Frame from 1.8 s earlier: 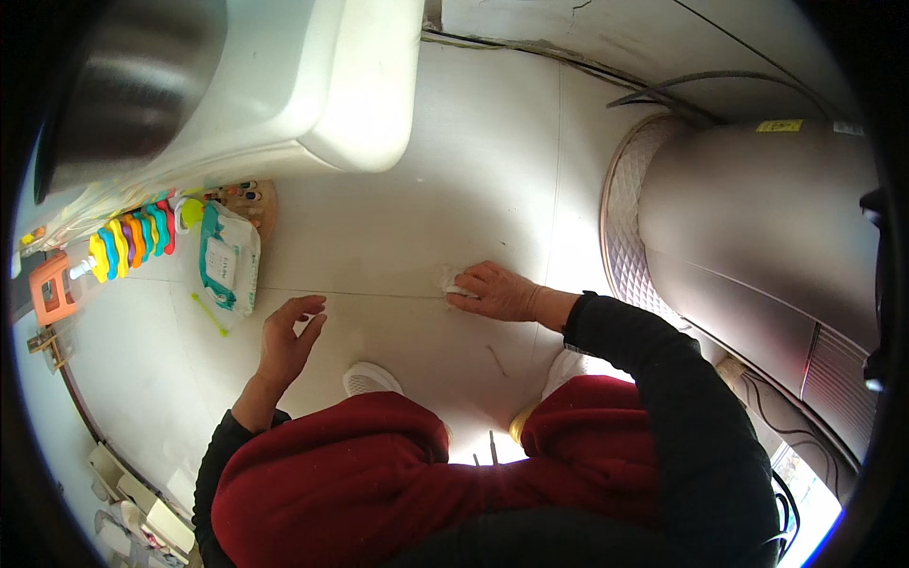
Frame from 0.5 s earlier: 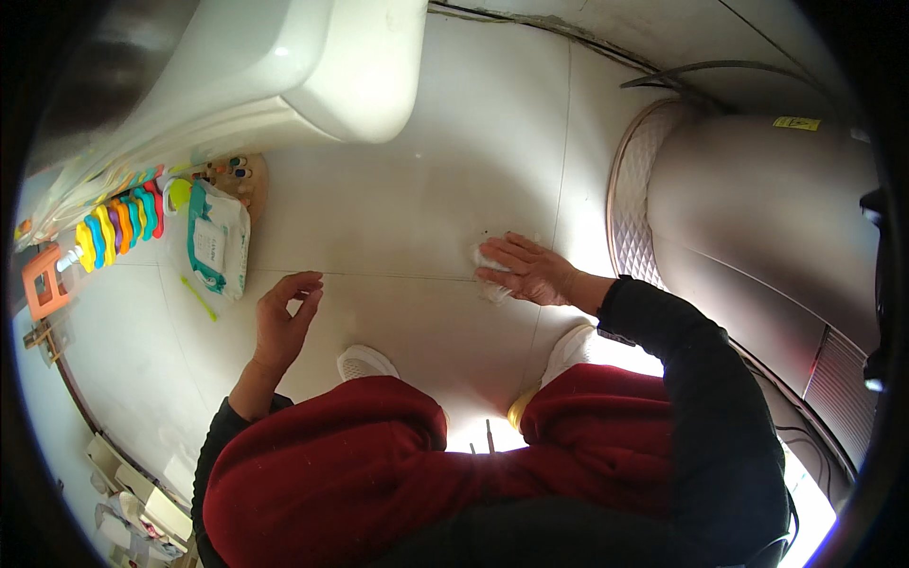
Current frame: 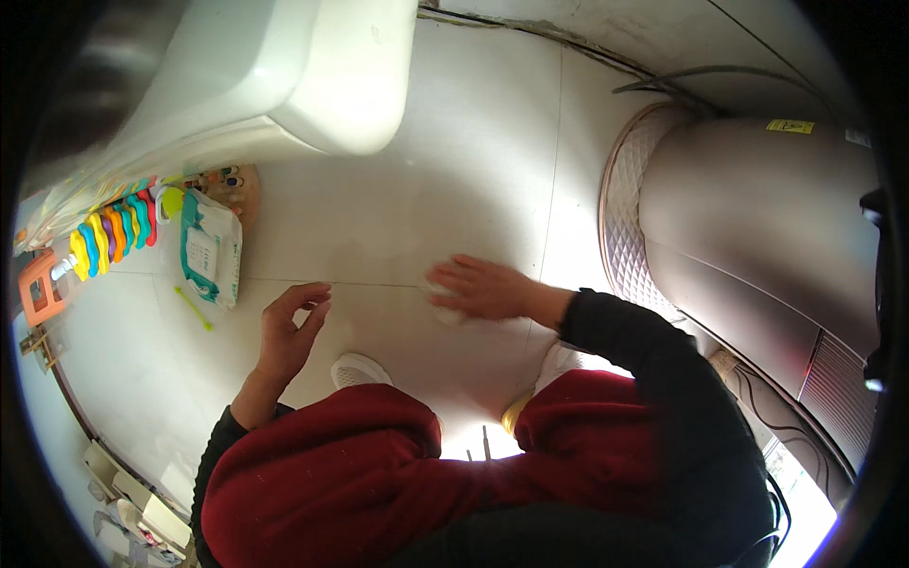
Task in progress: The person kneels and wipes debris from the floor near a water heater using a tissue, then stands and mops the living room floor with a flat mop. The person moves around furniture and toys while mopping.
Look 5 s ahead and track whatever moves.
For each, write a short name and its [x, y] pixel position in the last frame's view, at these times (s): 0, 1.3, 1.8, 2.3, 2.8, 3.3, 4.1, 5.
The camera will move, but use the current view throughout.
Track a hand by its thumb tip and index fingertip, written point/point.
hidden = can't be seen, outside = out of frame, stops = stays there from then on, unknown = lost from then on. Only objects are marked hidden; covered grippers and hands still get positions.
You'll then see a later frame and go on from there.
crumpled white tissue: [443, 300] [412, 313] [337, 335] [326, 231] [345, 254] [360, 229] [381, 510] hidden
left hand: [320, 306]/[322, 289] [219, 424]/[204, 410] [237, 500]/[228, 493] [256, 501]/[249, 495] [228, 435]/[222, 426] [243, 385]/[241, 376] outside unknown
right hand: [467, 309]/[440, 284] [422, 302]/[389, 304] [340, 315]/[312, 324] [337, 234]/[315, 230] [352, 239]/[336, 237] [376, 221]/[346, 223] [371, 523]/[384, 493] unknown

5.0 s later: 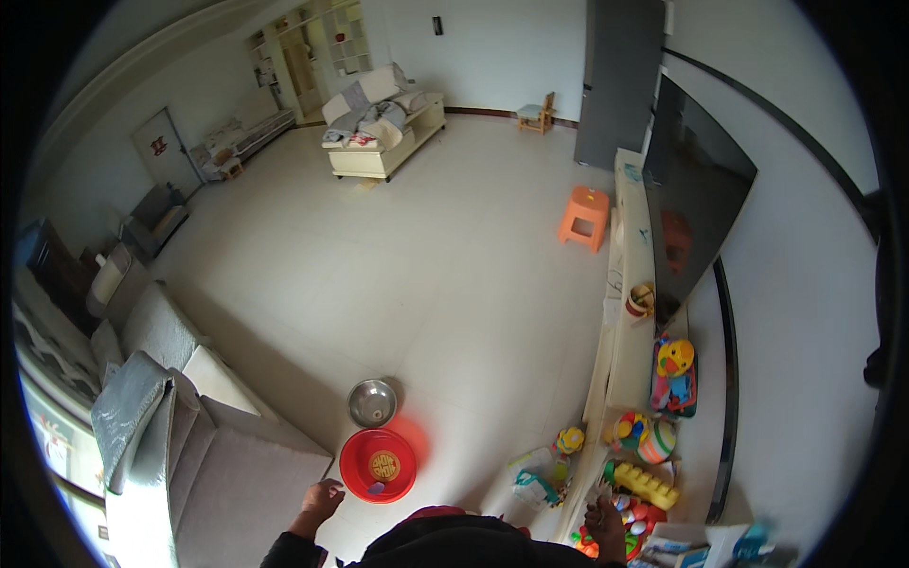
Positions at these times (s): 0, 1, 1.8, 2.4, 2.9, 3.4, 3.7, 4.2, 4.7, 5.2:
crumpled white tissue: [602, 496] [516, 271] [419, 177] [354, 169] [303, 171] [259, 179] [239, 182] [216, 183] [202, 193] [181, 204]
left hand: [345, 494]/[341, 486] [349, 368]/[348, 364] [354, 359]/[353, 364] [279, 243]/[274, 248] [283, 267]/[281, 279] [215, 245]/[212, 249] [208, 243]/[205, 249] [200, 268]/[202, 274] [165, 246]/[163, 250] [152, 245]/[149, 248]
right hand: [602, 501]/[600, 502] [517, 269]/[517, 274] [418, 176]/[418, 178] [354, 168]/[354, 172] [303, 169]/[304, 171] [258, 177]/[259, 179] [239, 181]/[240, 183] [216, 182]/[217, 183] [201, 193]/[202, 194] [180, 204]/[181, 205]

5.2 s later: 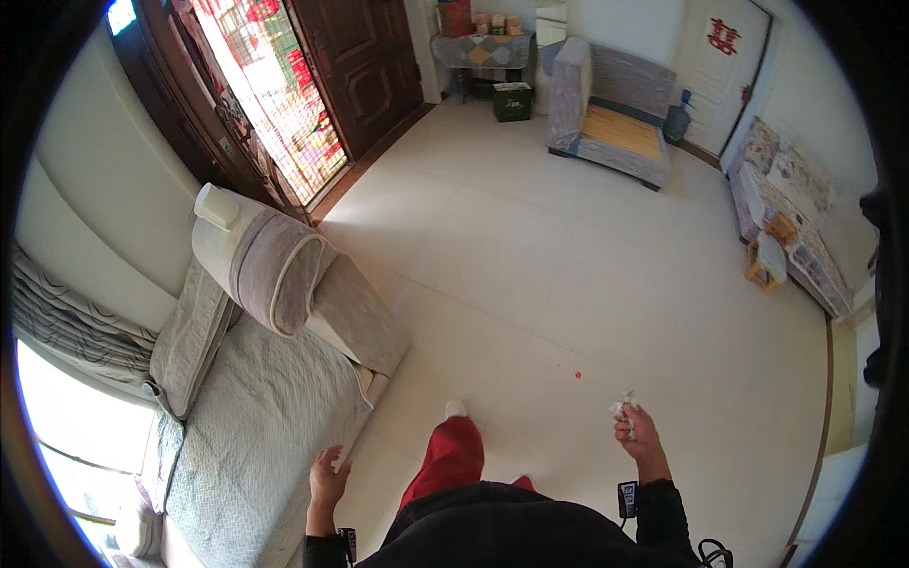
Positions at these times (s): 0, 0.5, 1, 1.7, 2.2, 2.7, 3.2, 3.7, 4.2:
crumpled white tissue: [625, 408] [567, 281] [504, 159] [422, 121] [376, 96] [328, 102] [290, 125] [275, 127] [253, 152]
bamboo door curtain with red stripes: [277, 92] [277, 92] [277, 92] [277, 92] [277, 92] [277, 92] [277, 92] [245, 81] [240, 92]
left hand: [346, 460]/[335, 442] [314, 264]/[303, 241] [342, 207]/[327, 188] [309, 165]/[296, 156] [279, 142]/[260, 132] [287, 128]/[276, 127] [268, 114]/[257, 112] [277, 125]/[266, 129] [291, 124]/[281, 131]
right hand: [624, 406]/[623, 406] [567, 279]/[568, 282] [503, 156]/[503, 159] [422, 119]/[423, 121] [376, 96]/[377, 97] [329, 101]/[329, 102] [291, 124]/[291, 127] [275, 127]/[276, 127] [250, 150]/[252, 154]

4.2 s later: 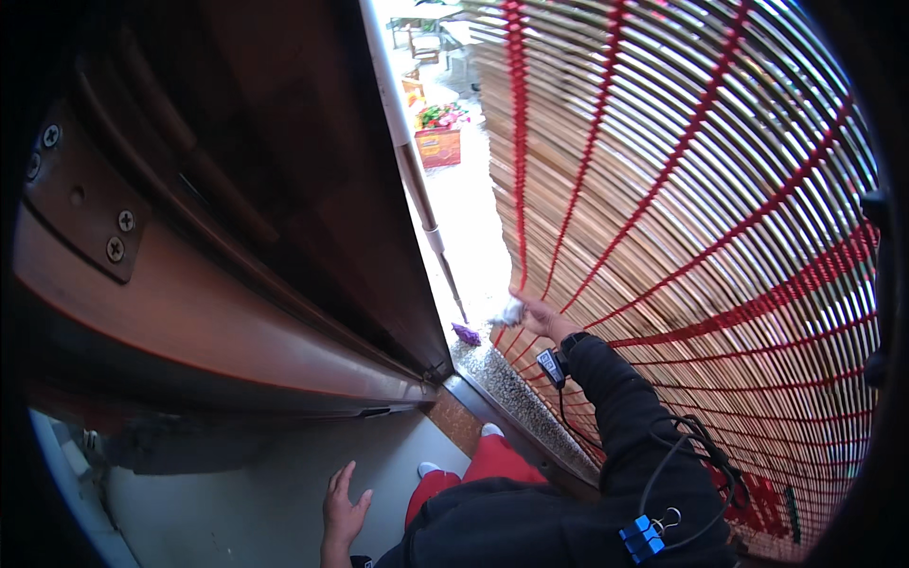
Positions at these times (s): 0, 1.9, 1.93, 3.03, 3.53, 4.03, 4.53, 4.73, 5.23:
crumpled white tissue: [508, 311] [480, 244] [478, 241] [469, 171] [422, 295] hidden hidden hidden hidden
flat mop with purple head: [429, 227] [488, 254] [487, 253] [472, 221] [448, 295] [435, 440] outside hidden hidden
bamboo door curtain with red stripes: [668, 256] [535, 423] [536, 419] [541, 348] [585, 283] [454, 482] hidden hidden hidden
left hand: [370, 496]/[352, 466] [389, 536]/[372, 518] [389, 537]/[372, 519] [357, 528]/[344, 509] [352, 541]/[335, 523] [343, 559]/[324, 543] outside unknown
right hand: [511, 301]/[507, 307] [469, 182]/[478, 209] [460, 181]/[470, 206] [442, 127]/[459, 138] [392, 261]/[417, 272] [360, 449]/[401, 439] unknown

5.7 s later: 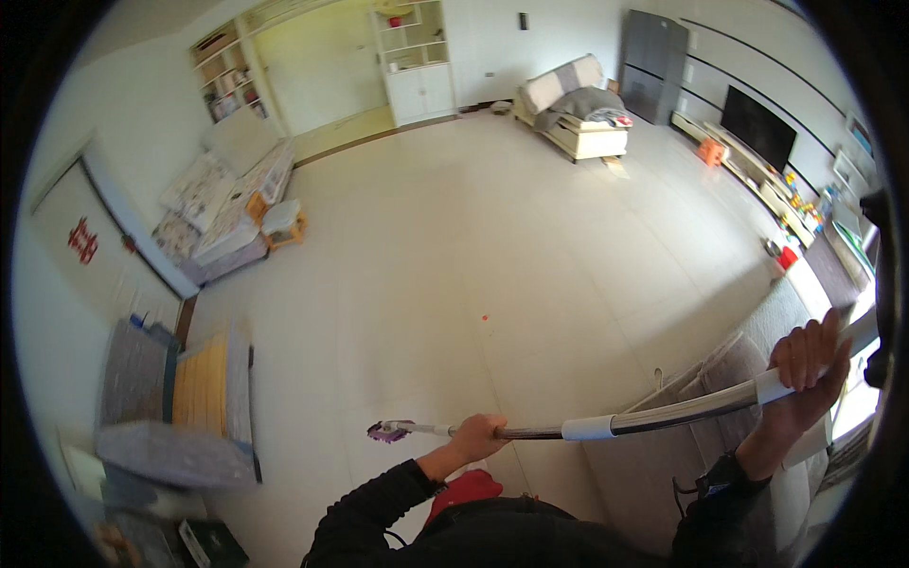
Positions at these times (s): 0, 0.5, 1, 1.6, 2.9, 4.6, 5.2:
flat mop with purple head: [585, 429] [639, 239] [677, 173] [705, 167] [777, 204] [787, 223] [791, 198]
left hand: [510, 438]/[494, 433] [553, 297]/[543, 290] [618, 226]/[613, 217] [682, 194]/[674, 186] [771, 222]/[771, 219] [777, 243]/[780, 245] [781, 226]/[785, 227]
right hand: [846, 344]/[831, 356] [802, 172]/[792, 178] [785, 135]/[785, 136] [781, 159]/[778, 165] [789, 179]/[792, 186] [800, 197]/[795, 197] [803, 168]/[800, 174]

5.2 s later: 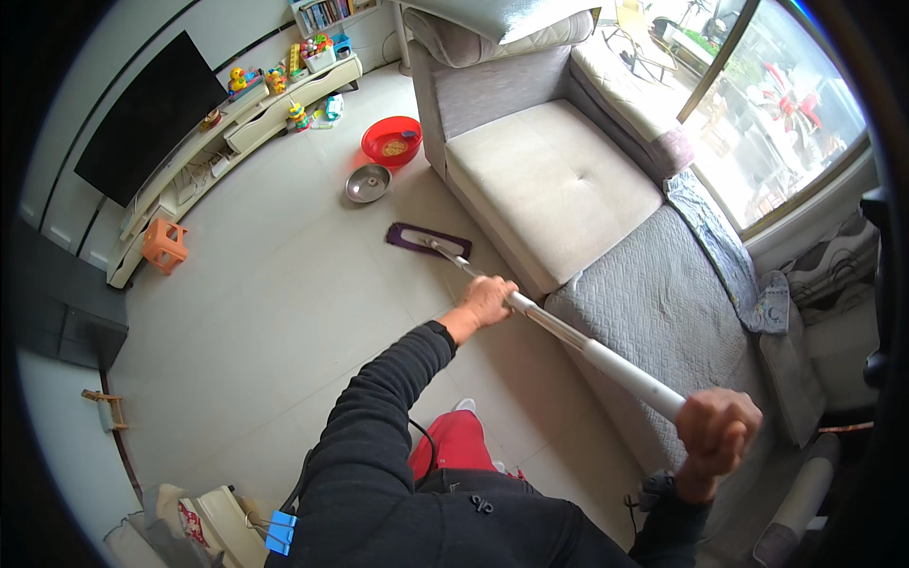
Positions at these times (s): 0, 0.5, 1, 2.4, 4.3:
flat mop with purple head: [523, 305] [616, 519] [511, 442] [318, 234] [366, 327]
left hand: [510, 310]/[512, 292] [607, 535]/[609, 520] [515, 457]/[521, 452] [374, 261]/[366, 256] [352, 334]/[359, 328]

